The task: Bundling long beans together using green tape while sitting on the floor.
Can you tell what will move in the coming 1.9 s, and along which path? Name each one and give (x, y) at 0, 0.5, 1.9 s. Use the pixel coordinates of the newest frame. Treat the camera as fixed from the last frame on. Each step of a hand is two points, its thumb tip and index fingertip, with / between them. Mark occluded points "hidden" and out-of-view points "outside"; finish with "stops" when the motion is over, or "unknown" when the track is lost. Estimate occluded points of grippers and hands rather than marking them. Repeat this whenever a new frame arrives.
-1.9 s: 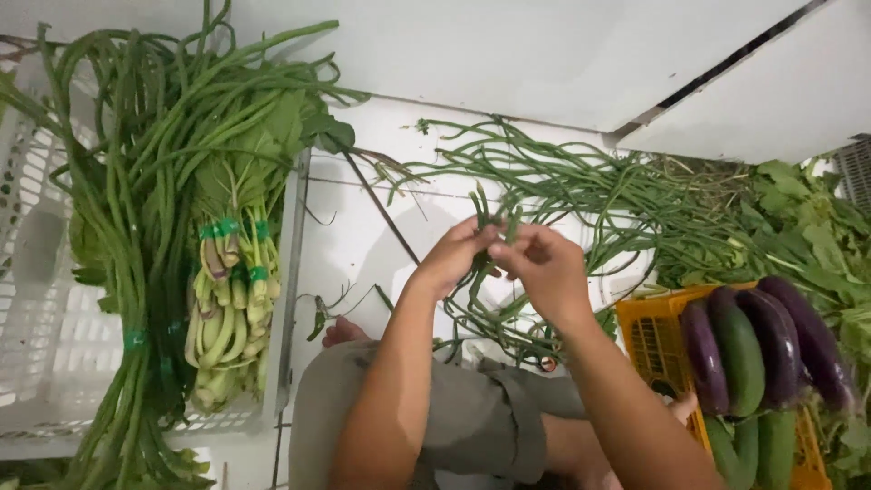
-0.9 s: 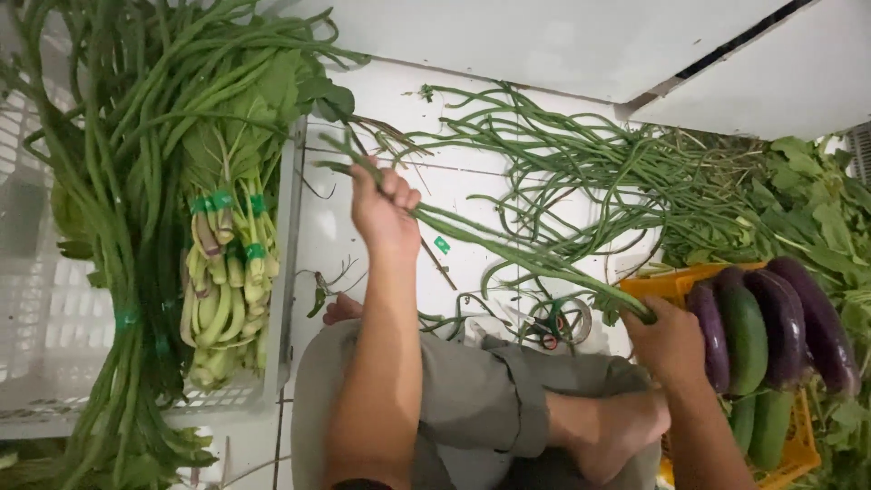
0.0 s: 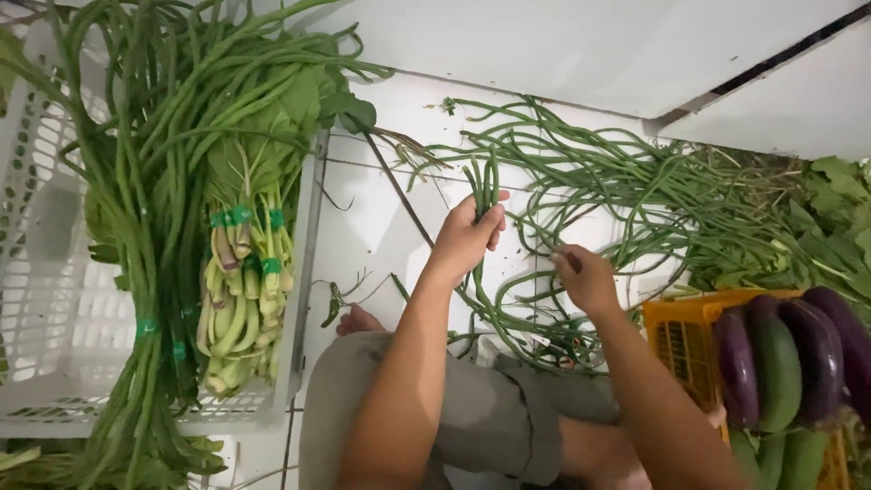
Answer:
bunch of long green beans: (482, 299) (486, 298) (493, 259)
left hand: (497, 208)/(508, 202) (460, 188)/(511, 203) (376, 201)/(394, 203)
right hand: (559, 262)/(557, 252) (512, 273)/(515, 261) (578, 334)/(585, 326)

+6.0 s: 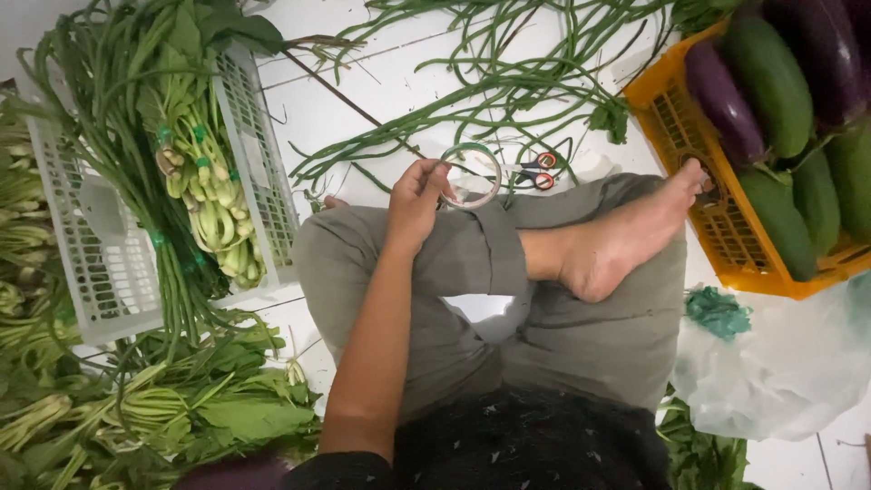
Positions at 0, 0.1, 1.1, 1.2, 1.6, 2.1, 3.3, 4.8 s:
roll of green tape: (470, 176) (468, 182) (496, 182) (495, 176) (492, 173) (488, 182) (486, 189) (491, 195)
left hand: (442, 169)/(449, 169) (438, 166)/(448, 168) (478, 195)/(470, 170) (478, 195)/(470, 171) (473, 196)/(467, 170) (472, 200)/(468, 173) (484, 203)/(480, 172) (491, 201)/(470, 204)

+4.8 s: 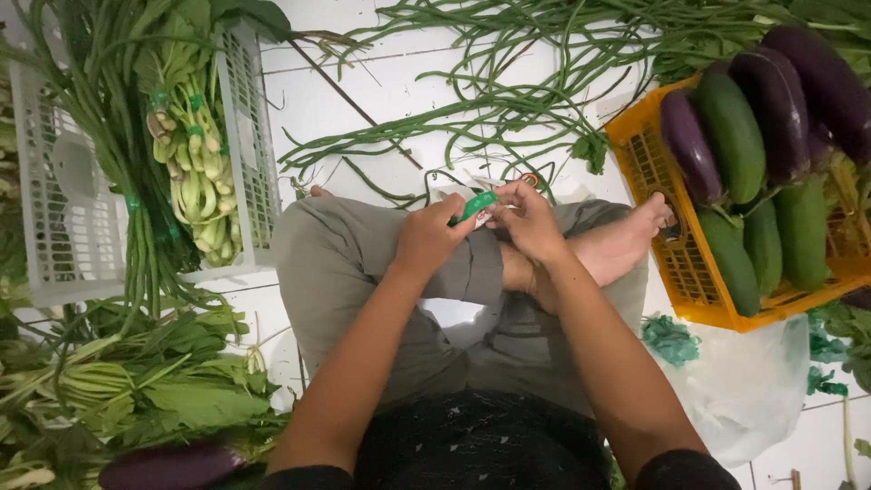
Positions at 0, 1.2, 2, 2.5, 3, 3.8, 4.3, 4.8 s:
bunch of long green beans: (416, 122) (416, 122) (416, 122) (416, 122) (425, 117) (469, 158) (469, 173) (470, 175)
roll of green tape: (475, 210) (482, 209) (504, 226) (503, 201) (498, 199) (480, 210) hidden hidden
left hand: (476, 214)/(456, 215) (472, 184)/(468, 188) (501, 189)/(497, 184) (373, 149)/(363, 119) (369, 140)/(365, 136) (451, 196)/(464, 185) (455, 205)/(467, 180) (445, 200)/(456, 187)
right hand: (492, 207)/(493, 192) (493, 203)/(492, 200) (501, 199)/(503, 196) (529, 175)/(525, 173) (519, 176)/(516, 173) (482, 196)/(480, 192) (466, 208)/(471, 207) (464, 202)/(486, 218)

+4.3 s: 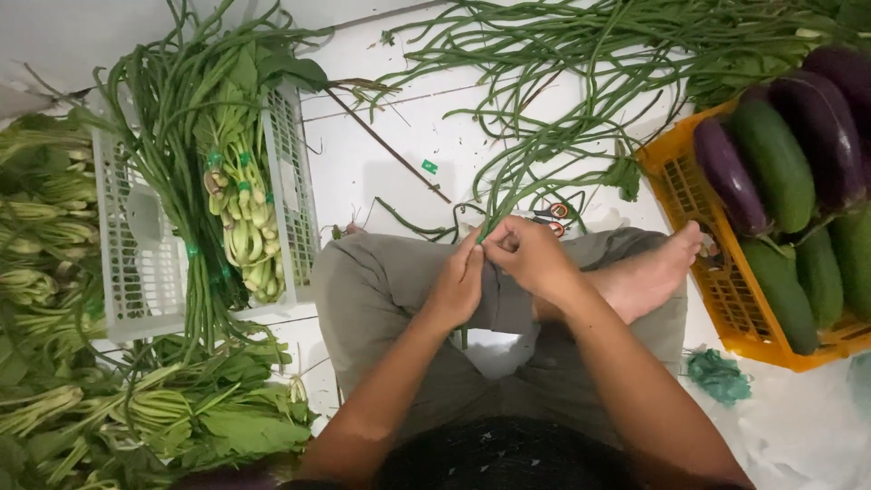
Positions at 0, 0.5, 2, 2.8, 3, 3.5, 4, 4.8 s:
bunch of long green beans: (495, 210) (500, 214) (518, 217) (503, 214) (485, 214) (502, 220) (491, 223) (482, 220)
left hand: (477, 248)/(490, 222) (468, 242)/(479, 227) (507, 253)/(502, 244) (483, 246)/(483, 261) (467, 245)/(478, 258) (483, 245)/(481, 255) (489, 246)/(481, 249) (484, 248)/(475, 246)
right hand: (490, 248)/(495, 247) (487, 244)/(509, 259) (506, 237)/(511, 264) (503, 234)/(509, 268) (507, 238)/(517, 273) (507, 241)/(511, 273) (502, 257)/(499, 280) (504, 248)/(500, 244)

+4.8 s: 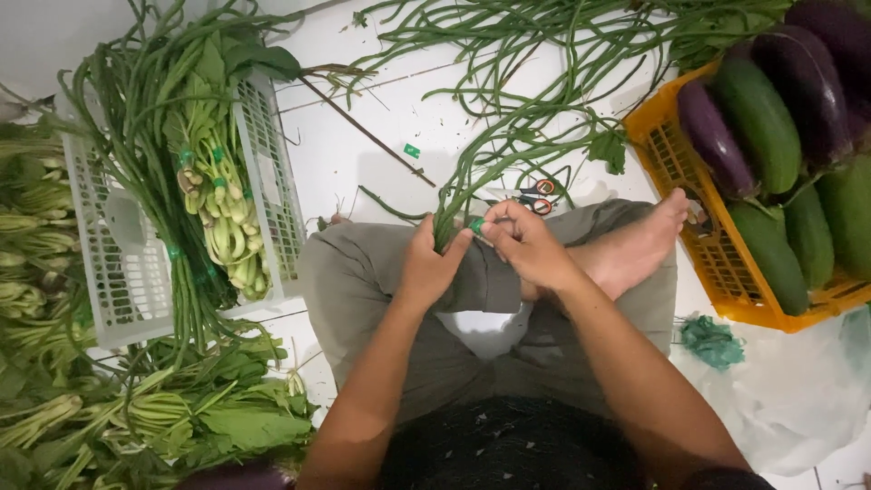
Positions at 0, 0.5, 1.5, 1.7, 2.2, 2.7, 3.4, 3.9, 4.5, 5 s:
bunch of long green beans: (455, 201) (457, 205) (453, 220) (465, 230) (466, 230) (471, 222) (496, 231) (499, 226) (494, 220) (482, 214)
roll of green tape: (495, 241) (494, 240) (489, 257) (494, 282) (485, 300) hidden hidden hidden hidden hidden
left hand: (466, 230)/(458, 228) (464, 245)/(459, 240) (434, 234)/(445, 258) (438, 258)/(454, 285) (446, 259)/(452, 287) (460, 247)/(450, 272) (460, 244)/(470, 307) (476, 252)/(472, 265) (470, 257)/(485, 265) (457, 239)/(466, 275)
right hand: (487, 229)/(483, 225) (491, 220)/(490, 220) (485, 244)/(482, 243) (479, 259)/(477, 261) (466, 270)/(468, 275) (466, 251)/(471, 290) (477, 250)/(473, 293) (473, 258)/(476, 271) (463, 239)/(490, 274) (477, 243)/(496, 285)

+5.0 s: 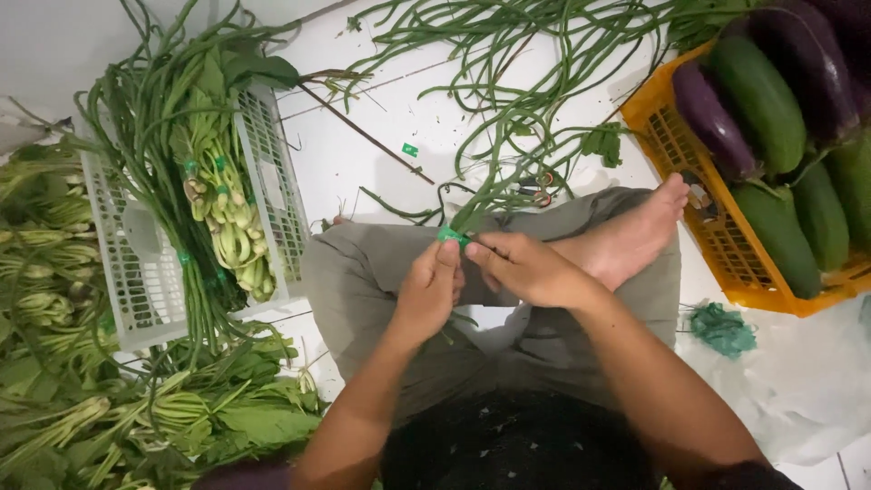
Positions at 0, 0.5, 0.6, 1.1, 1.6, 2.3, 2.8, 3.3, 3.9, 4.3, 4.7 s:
bunch of long green beans: (474, 210) (484, 221) (486, 226) (490, 241) (480, 247) (475, 236) (468, 225) (475, 232) (472, 226) stops
left hand: (449, 237)/(460, 273) (448, 239)/(449, 277) (453, 243)/(453, 281) (469, 258)/(470, 318) (460, 277)/(450, 285) (465, 272)/(459, 247) (452, 266)/(446, 233) (445, 265)/(455, 236) (467, 276)/(457, 268) (450, 264)/(447, 254) (447, 258)/(448, 262)
right hand: (469, 240)/(490, 282) (470, 248)/(486, 281) (469, 252)/(481, 280) (476, 282)/(466, 269) (461, 286)/(482, 293) (457, 265)/(481, 283) (467, 249)/(476, 276) (468, 249)/(480, 295) (456, 261)/(466, 275) (455, 251)/(466, 271) (466, 248)/(475, 276)

